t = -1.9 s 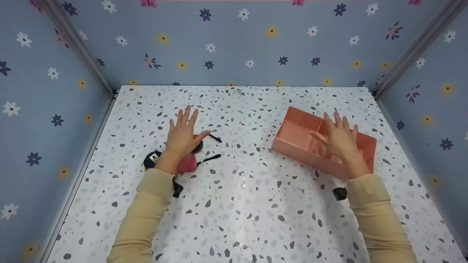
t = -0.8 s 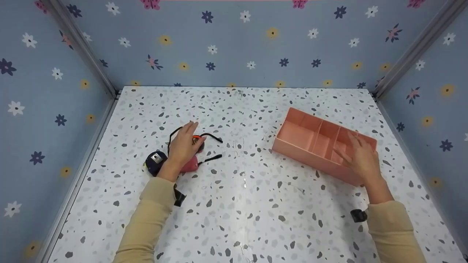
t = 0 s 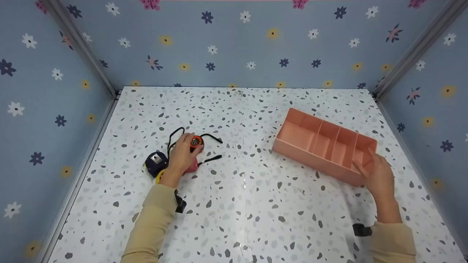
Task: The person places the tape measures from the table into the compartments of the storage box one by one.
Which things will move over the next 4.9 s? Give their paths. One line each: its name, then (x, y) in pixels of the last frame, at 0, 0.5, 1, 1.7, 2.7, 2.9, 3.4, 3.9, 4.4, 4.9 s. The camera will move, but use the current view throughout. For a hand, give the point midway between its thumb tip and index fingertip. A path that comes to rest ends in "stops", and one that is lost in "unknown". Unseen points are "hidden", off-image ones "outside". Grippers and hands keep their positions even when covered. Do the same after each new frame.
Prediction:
pink storage box with compartments: (325, 146) (325, 146) (325, 146) (325, 146) (324, 146) (323, 147) (320, 146) (317, 146) (310, 146) (304, 146)
right hand: (356, 151) (364, 155) (367, 159) (366, 162) (366, 165) (365, 165) (362, 165) (359, 164) (353, 162) (346, 161)

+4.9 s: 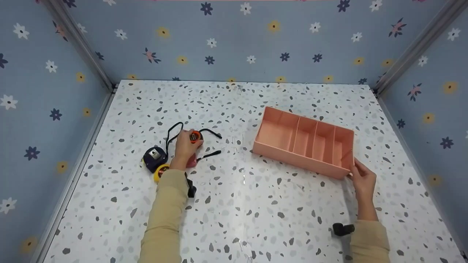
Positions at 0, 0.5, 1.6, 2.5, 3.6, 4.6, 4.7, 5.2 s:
pink storage box with compartments: (304, 142) (299, 142) (289, 143) (279, 145) (268, 148) (260, 152) stops
right hand: (346, 157) (342, 156) (331, 153) (322, 152) (313, 152) (305, 154) stops

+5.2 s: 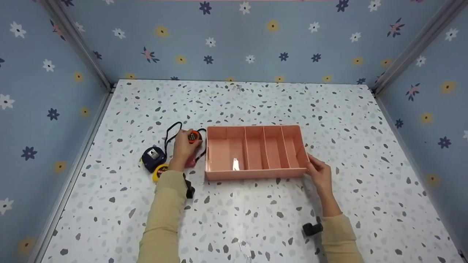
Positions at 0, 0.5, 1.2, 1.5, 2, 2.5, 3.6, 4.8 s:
orange and black tape measure: (193, 137) (193, 137) (193, 136) (194, 136) (196, 134) (201, 133) (226, 132) (253, 136)
left hand: (192, 132) (192, 132) (193, 131) (193, 130) (195, 127) (201, 126) (226, 126) (254, 130)

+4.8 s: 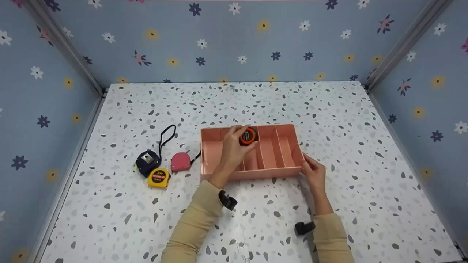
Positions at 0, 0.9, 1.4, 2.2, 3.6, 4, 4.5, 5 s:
orange and black tape measure: (247, 137) (263, 139) (272, 141) (283, 141) (292, 140) (293, 139) (294, 142) (293, 143)
left hand: (248, 130) (263, 134) (271, 136) (282, 137) (291, 137) (292, 135) (293, 138) (293, 139)

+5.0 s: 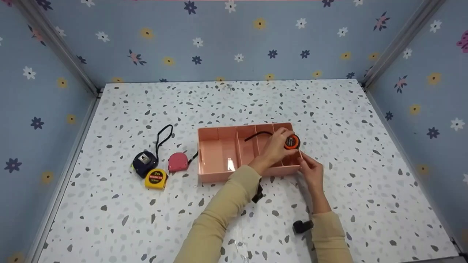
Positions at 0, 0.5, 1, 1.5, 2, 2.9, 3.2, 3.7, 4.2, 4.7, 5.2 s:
orange and black tape measure: (291, 142) (291, 142) (291, 143) (290, 145) (289, 146) (289, 147) (289, 148) (290, 149) (289, 151) (287, 153) (287, 154)
left hand: (291, 138) (291, 138) (291, 139) (289, 142) (289, 143) (288, 146) (287, 147) (286, 149) stops

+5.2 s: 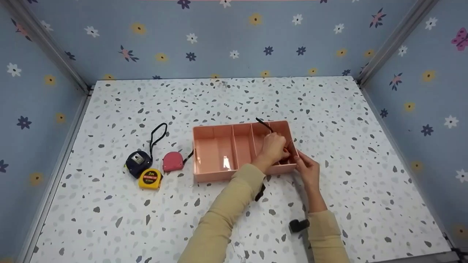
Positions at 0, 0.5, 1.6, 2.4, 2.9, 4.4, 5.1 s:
left hand: (280, 148) (283, 147) (276, 145) (254, 141) (236, 139) (186, 150) (177, 155)

